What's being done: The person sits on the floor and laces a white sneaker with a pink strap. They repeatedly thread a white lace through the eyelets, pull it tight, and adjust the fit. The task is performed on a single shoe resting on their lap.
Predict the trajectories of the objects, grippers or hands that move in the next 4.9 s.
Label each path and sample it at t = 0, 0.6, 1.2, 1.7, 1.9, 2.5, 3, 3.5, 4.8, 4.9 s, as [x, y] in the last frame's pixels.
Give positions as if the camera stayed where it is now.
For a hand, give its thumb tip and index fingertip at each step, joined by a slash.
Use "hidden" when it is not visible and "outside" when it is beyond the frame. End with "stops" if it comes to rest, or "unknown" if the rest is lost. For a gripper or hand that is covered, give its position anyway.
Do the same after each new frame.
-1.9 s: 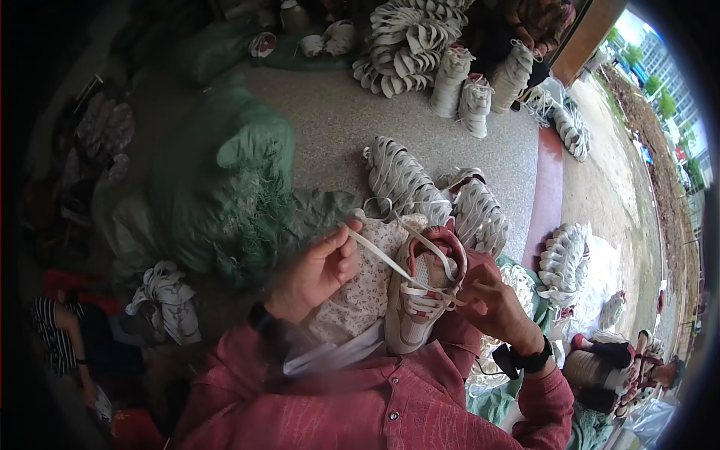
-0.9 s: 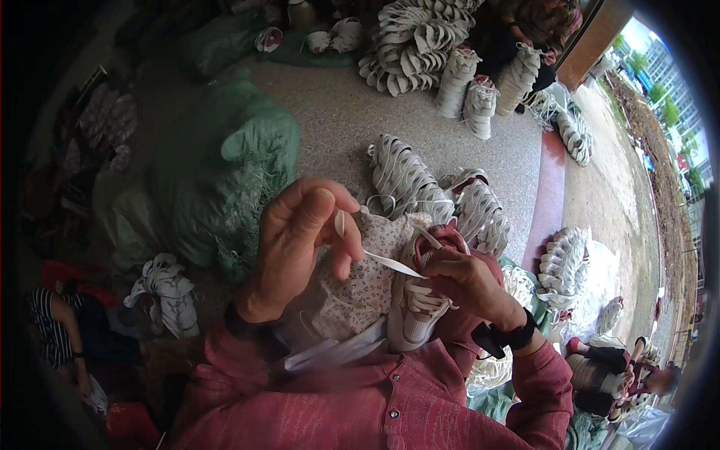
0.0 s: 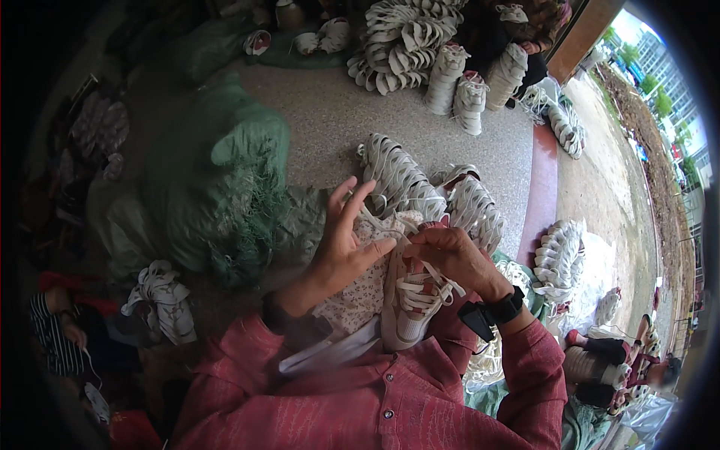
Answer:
left hand: [390, 242]/[374, 189] [393, 217]/[409, 227] [365, 211]/[385, 213] [345, 208]/[360, 209] [350, 214]/[368, 215] [358, 246]/[372, 222] [363, 221]/[382, 216] [331, 213]/[349, 227] [391, 266]/[390, 264] [394, 269]/[390, 268]
right hand: [415, 251]/[408, 257] [426, 245]/[419, 245] [438, 257]/[433, 260] [447, 271]/[444, 265] [445, 288]/[442, 276] [450, 293]/[440, 276] [437, 290]/[433, 280] [438, 294]/[434, 288] [441, 302]/[435, 293] [440, 303]/[436, 293]

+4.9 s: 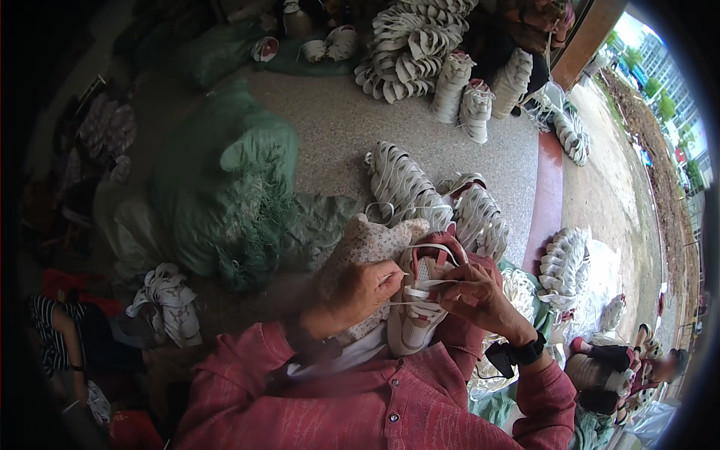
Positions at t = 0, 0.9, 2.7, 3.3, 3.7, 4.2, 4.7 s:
white and pink sneaker: [421, 295] [419, 298] [434, 296] [435, 299] [437, 299] [441, 300] [429, 298]
white shoelace: [421, 295] [421, 301] [433, 290] [436, 295] [432, 297] [438, 298] [429, 303]
left hand: [401, 277]/[398, 276] [401, 282]/[415, 267] [414, 291]/[404, 290] [411, 313]/[410, 307] [406, 304]/[404, 297] [423, 293]/[420, 285] [432, 281]/[428, 272]
right hand: [447, 311]/[442, 301] [438, 274]/[433, 269] [497, 252]/[496, 259] [452, 309]/[450, 287] [458, 311]/[455, 302] [477, 283]/[473, 272] [458, 269]/[451, 255]

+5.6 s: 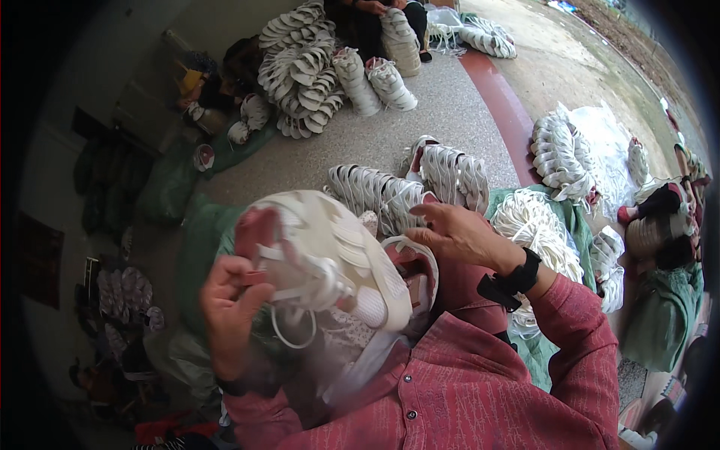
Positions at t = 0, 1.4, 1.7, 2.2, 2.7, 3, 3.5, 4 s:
white and pink sneaker: [414, 281] [401, 284] [407, 282] [404, 276] [405, 279] [407, 277] [396, 272] [396, 272]
white shoelace: hidden hidden hidden hidden hidden [544, 253] [523, 261] [426, 288]
left hand: [273, 287]/[254, 273] [372, 261]/[353, 228] [403, 271]/[393, 218] [399, 270]/[386, 220] [421, 272]/[425, 232] [424, 276]/[426, 234] [444, 322]/[457, 278] [264, 322]/[291, 348]
right hand: [413, 241]/[413, 221] [388, 230]/[398, 230] [408, 226]/[417, 229] [541, 215]/[535, 212] [528, 247]/[529, 239] [548, 238]/[547, 241] [434, 320]/[411, 316] [513, 238]/[506, 262]

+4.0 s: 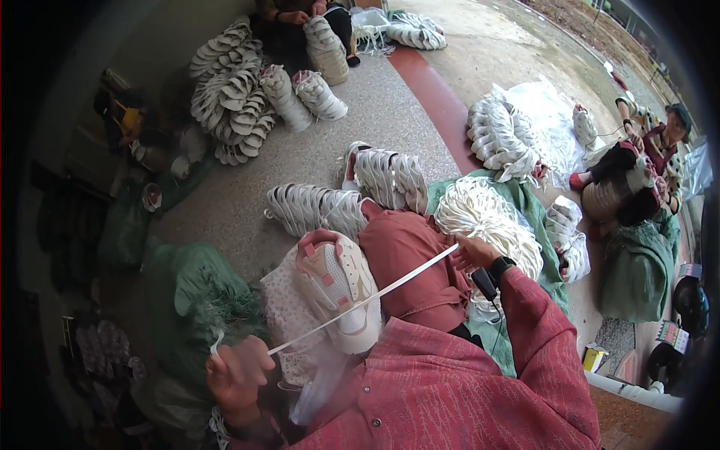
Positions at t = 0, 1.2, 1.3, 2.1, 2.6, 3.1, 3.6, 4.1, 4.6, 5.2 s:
white and pink sneaker: [338, 289] [338, 289] [338, 289] [338, 289] [344, 289] [345, 288] [346, 285] stops
white shoelace: [366, 300] [361, 332] [363, 330] [377, 355] [374, 356] [374, 355] [375, 355] [375, 356] [380, 354] [368, 362]
left hand: [209, 360]/[240, 380] [181, 366]/[182, 358] [179, 357]/[180, 350] [283, 296]/[295, 291] [333, 297]/[345, 295] [332, 297]/[344, 298] [333, 297]/[345, 296] [321, 291]/[338, 291] [309, 290]/[326, 297] [301, 272]/[309, 270]
right hand: [457, 231]/[455, 255] [585, 202]/[581, 200] [592, 210]/[589, 208] [434, 227]/[428, 216] [367, 293]/[365, 289] [368, 296]/[367, 289] [372, 299]/[364, 292] [352, 293]/[344, 270] [349, 261]/[344, 240] [362, 273]/[361, 252]

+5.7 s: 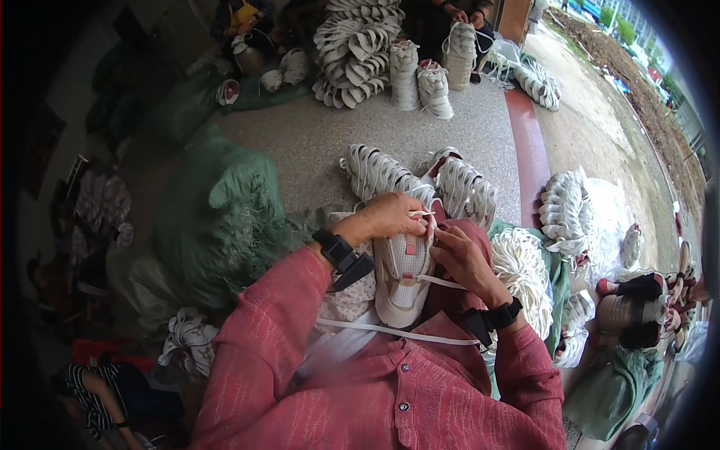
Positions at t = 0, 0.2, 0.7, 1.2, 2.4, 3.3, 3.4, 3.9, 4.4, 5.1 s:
white shoelace: [399, 332] [396, 330] [392, 333] [393, 333] [440, 294] [407, 272] [405, 271] [401, 271] [406, 269] [423, 276]
left hand: [425, 232]/[424, 218] [421, 227]/[414, 215] [394, 265]/[396, 269] [399, 278]/[400, 269] [380, 271]/[370, 265] [164, 275]/[168, 265] [164, 286]/[168, 275] [135, 307]/[142, 294] [274, 237]/[279, 230] [413, 276]/[417, 264]
right hand: [435, 253]/[434, 236] [438, 254]/[438, 242] [425, 285]/[427, 280] [417, 281]/[417, 273] [586, 306]/[576, 297] [600, 332]/[598, 325] [598, 327]/[597, 319] [580, 300]/[580, 293] [588, 301]/[587, 303] [460, 271]/[461, 270]

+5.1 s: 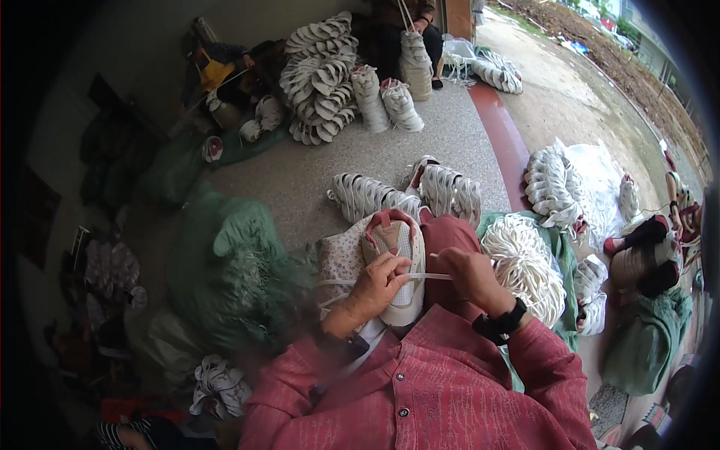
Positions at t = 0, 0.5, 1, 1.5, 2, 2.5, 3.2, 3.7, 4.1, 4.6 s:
white and pink sneaker: [395, 265] [395, 266] [397, 264] [400, 267] [404, 267] [402, 267] [405, 268] [409, 268] [410, 265] [404, 269]
white shoelace: [416, 276] [412, 280] [411, 278] [401, 278] [402, 276] [403, 276] [402, 278] [402, 279] [403, 276] [412, 283]
left hand: [405, 277]/[407, 265] [407, 275]/[412, 271] [404, 272]/[412, 269] [374, 286]/[380, 278] [383, 280]/[380, 284] [390, 278]/[384, 285] [386, 287]/[389, 264] [386, 281]/[377, 272] [390, 282]/[380, 272] [407, 268]/[408, 264]
right hand: [450, 263]/[451, 262] [422, 280]/[425, 284] [420, 275]/[423, 271] [427, 277]/[416, 264] [420, 273]/[419, 267] [422, 274]/[420, 266] [409, 267]/[402, 264] [394, 271]/[391, 267] [425, 209]/[420, 204] [422, 274]/[418, 258]

